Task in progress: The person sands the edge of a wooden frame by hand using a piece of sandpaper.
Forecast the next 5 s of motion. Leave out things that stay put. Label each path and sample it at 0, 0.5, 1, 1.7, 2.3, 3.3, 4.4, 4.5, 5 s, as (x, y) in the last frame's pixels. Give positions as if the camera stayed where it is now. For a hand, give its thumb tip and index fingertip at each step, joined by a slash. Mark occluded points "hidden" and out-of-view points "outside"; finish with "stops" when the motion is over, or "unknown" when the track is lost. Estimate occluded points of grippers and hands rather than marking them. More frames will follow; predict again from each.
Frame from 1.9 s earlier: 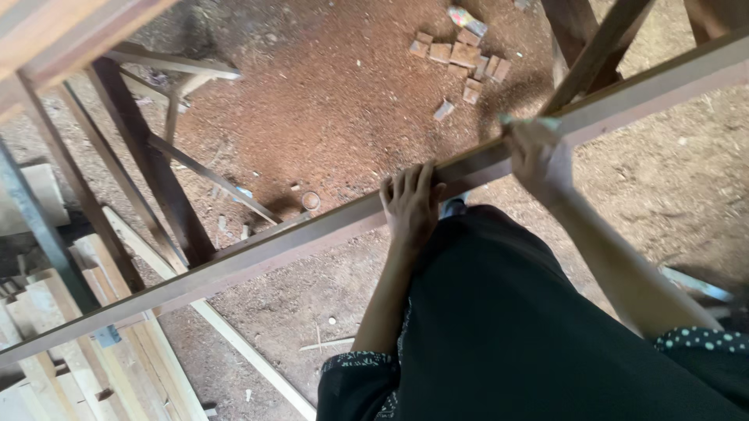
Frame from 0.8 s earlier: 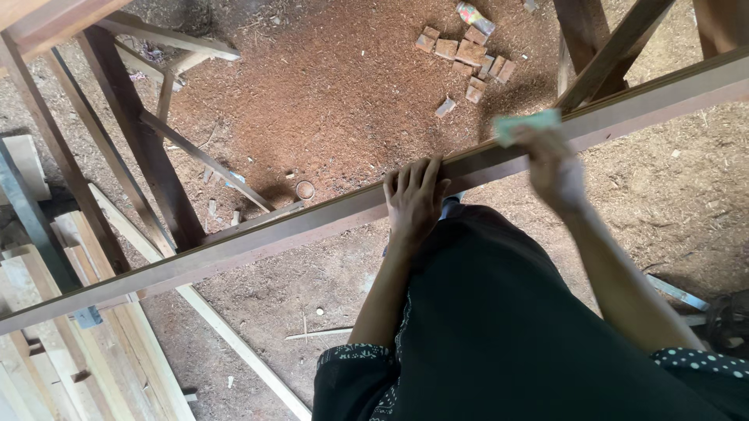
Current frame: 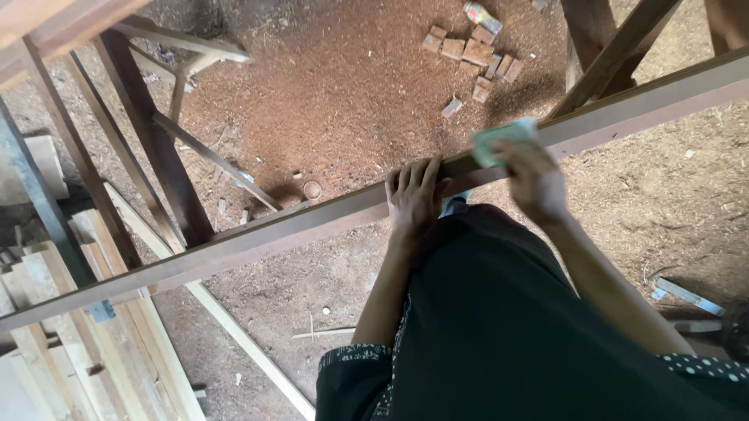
green sandpaper piece: (502, 140) (490, 147) (509, 146) (543, 132) (502, 145) (423, 171) (412, 167) (375, 182) (399, 172)
left hand: (449, 180)/(438, 153) (443, 182)/(436, 156) (446, 179)/(437, 153) (445, 202)/(428, 163) (448, 205)/(432, 167) (378, 215)/(369, 192) (358, 224)/(341, 189) (359, 220)/(340, 187) (360, 220)/(345, 185)
right hand: (505, 155)/(499, 158) (496, 170)/(488, 171) (501, 163)/(495, 159) (530, 152)/(524, 145) (485, 169)/(487, 163) (417, 196)/(417, 187) (400, 186)/(389, 177) (383, 205)/(372, 196) (406, 192)/(399, 192)

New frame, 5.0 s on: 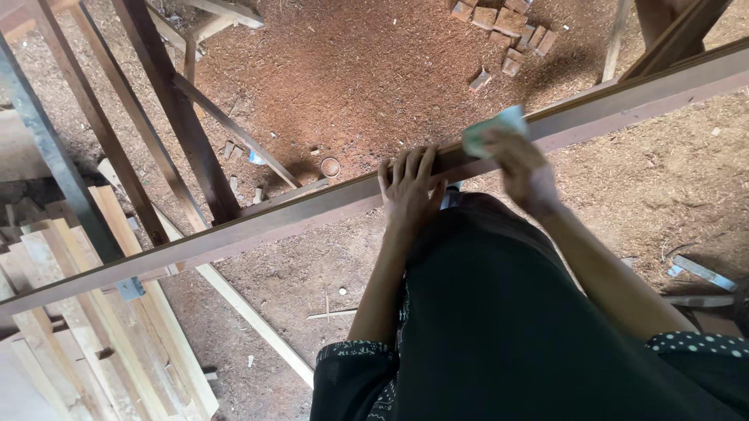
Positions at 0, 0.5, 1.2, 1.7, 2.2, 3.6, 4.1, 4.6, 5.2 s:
green sandpaper piece: (493, 130) (516, 129) (533, 133) (467, 153) (522, 127) (469, 136) (504, 125) (495, 135) (500, 126)
left hand: (444, 182)/(432, 145) (442, 178)/(432, 145) (443, 177)/(434, 144) (427, 180)/(432, 146) (443, 173)/(431, 143) (436, 168)/(433, 158) (432, 172)/(430, 162) (430, 169)/(427, 162) (422, 168)/(419, 166)
right hand: (498, 152)/(491, 151) (506, 149)/(498, 147) (521, 150)/(510, 147) (485, 168)/(475, 164) (510, 149)/(504, 142) (471, 167)/(467, 157) (496, 141)/(493, 139) (497, 156)/(490, 157) (495, 148)/(494, 143)

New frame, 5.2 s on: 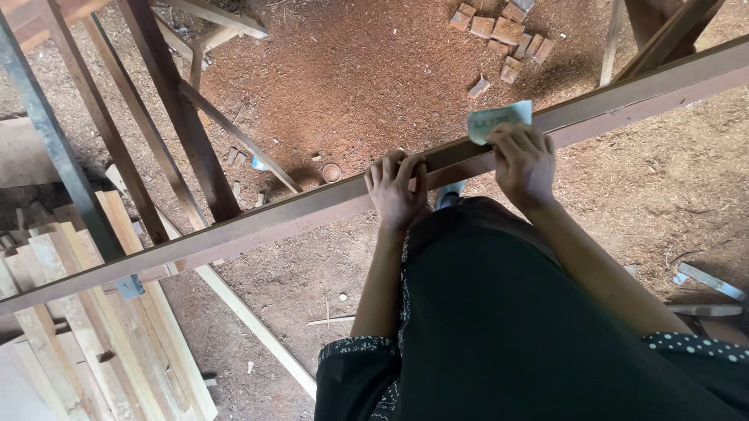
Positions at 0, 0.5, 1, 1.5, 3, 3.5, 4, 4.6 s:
green sandpaper piece: (499, 122) (453, 137) (492, 118) (473, 129) (491, 96) (464, 136) (496, 120) (424, 150)
left hand: (421, 162)/(418, 160) (422, 163)/(419, 156) (413, 164)/(402, 154) (408, 158)/(404, 154) (406, 157)/(400, 151) (406, 165)/(402, 157) (397, 171)/(395, 164) (393, 169)/(390, 162)
right hand: (493, 143)/(492, 139) (457, 169)/(451, 163) (487, 142)/(479, 134) (471, 158)/(468, 153) (481, 121)/(480, 121) (465, 155)/(458, 159) (481, 136)/(472, 141) (427, 177)/(424, 176)

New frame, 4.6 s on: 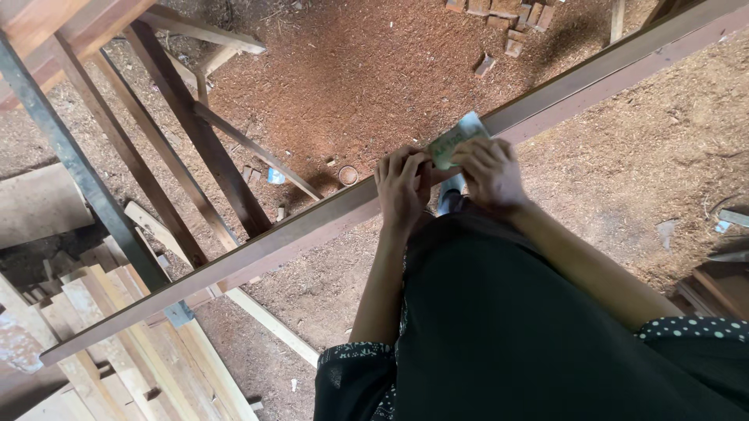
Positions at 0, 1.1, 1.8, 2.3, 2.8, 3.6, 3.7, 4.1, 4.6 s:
green sandpaper piece: (456, 139) (464, 129) (462, 130) (530, 89) (553, 85) (496, 112) (495, 111) (496, 110) (468, 129)
right hand: (463, 166)/(460, 166) (476, 149)/(472, 149) (476, 151)/(470, 148) (521, 117)/(513, 118) (538, 103)/(539, 104) (492, 144)/(492, 131) (486, 146)/(490, 130) (472, 142)/(487, 131) (459, 160)/(467, 146)

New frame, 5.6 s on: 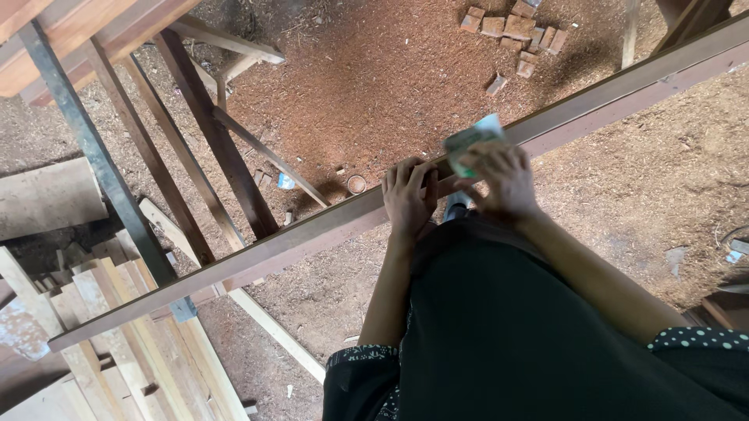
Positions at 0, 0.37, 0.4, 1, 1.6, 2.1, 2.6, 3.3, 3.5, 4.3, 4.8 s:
green sandpaper piece: (474, 143) (480, 137) (492, 128) (480, 143) (470, 148) (510, 124) (489, 130) (514, 125) (526, 119) (546, 105) (503, 126)
right hand: (462, 184)/(471, 158) (467, 174)/(475, 151) (473, 165)/(481, 145) (466, 182)/(475, 156) (458, 191)/(468, 162) (484, 161)/(494, 142) (468, 178)/(475, 160) (482, 162)/(493, 145) (501, 151)/(511, 137) (511, 143)/(529, 119) (466, 181)/(486, 145)

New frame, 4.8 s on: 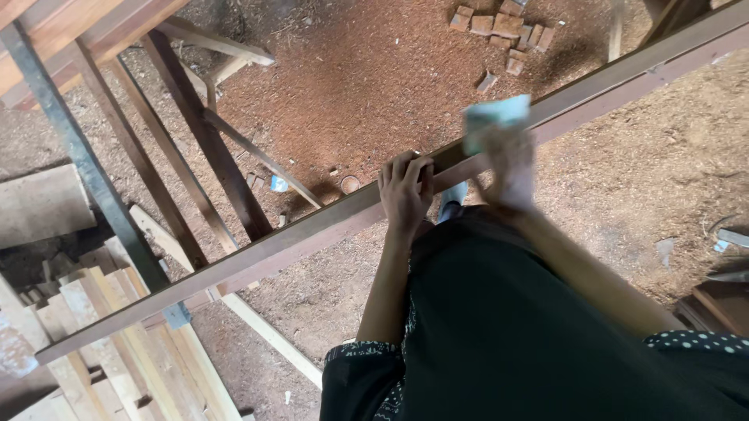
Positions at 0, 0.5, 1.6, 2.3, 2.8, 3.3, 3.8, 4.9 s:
green sandpaper piece: (496, 120) (467, 143) (482, 133) (469, 137) (494, 123) (490, 129) (512, 114) (442, 162)
left hand: (430, 166)/(427, 161) (431, 165)/(427, 160) (425, 163)/(423, 159) (416, 162)/(413, 159) (417, 163)/(413, 158) (419, 163)/(415, 158) (432, 157)/(427, 147) (414, 193)/(404, 170)
right hand: (461, 176)/(480, 139) (459, 192)/(465, 161) (477, 168)/(473, 159) (453, 168)/(452, 157) (479, 144)/(487, 139) (479, 154)/(473, 147) (501, 133)/(500, 136) (433, 183)/(445, 186)

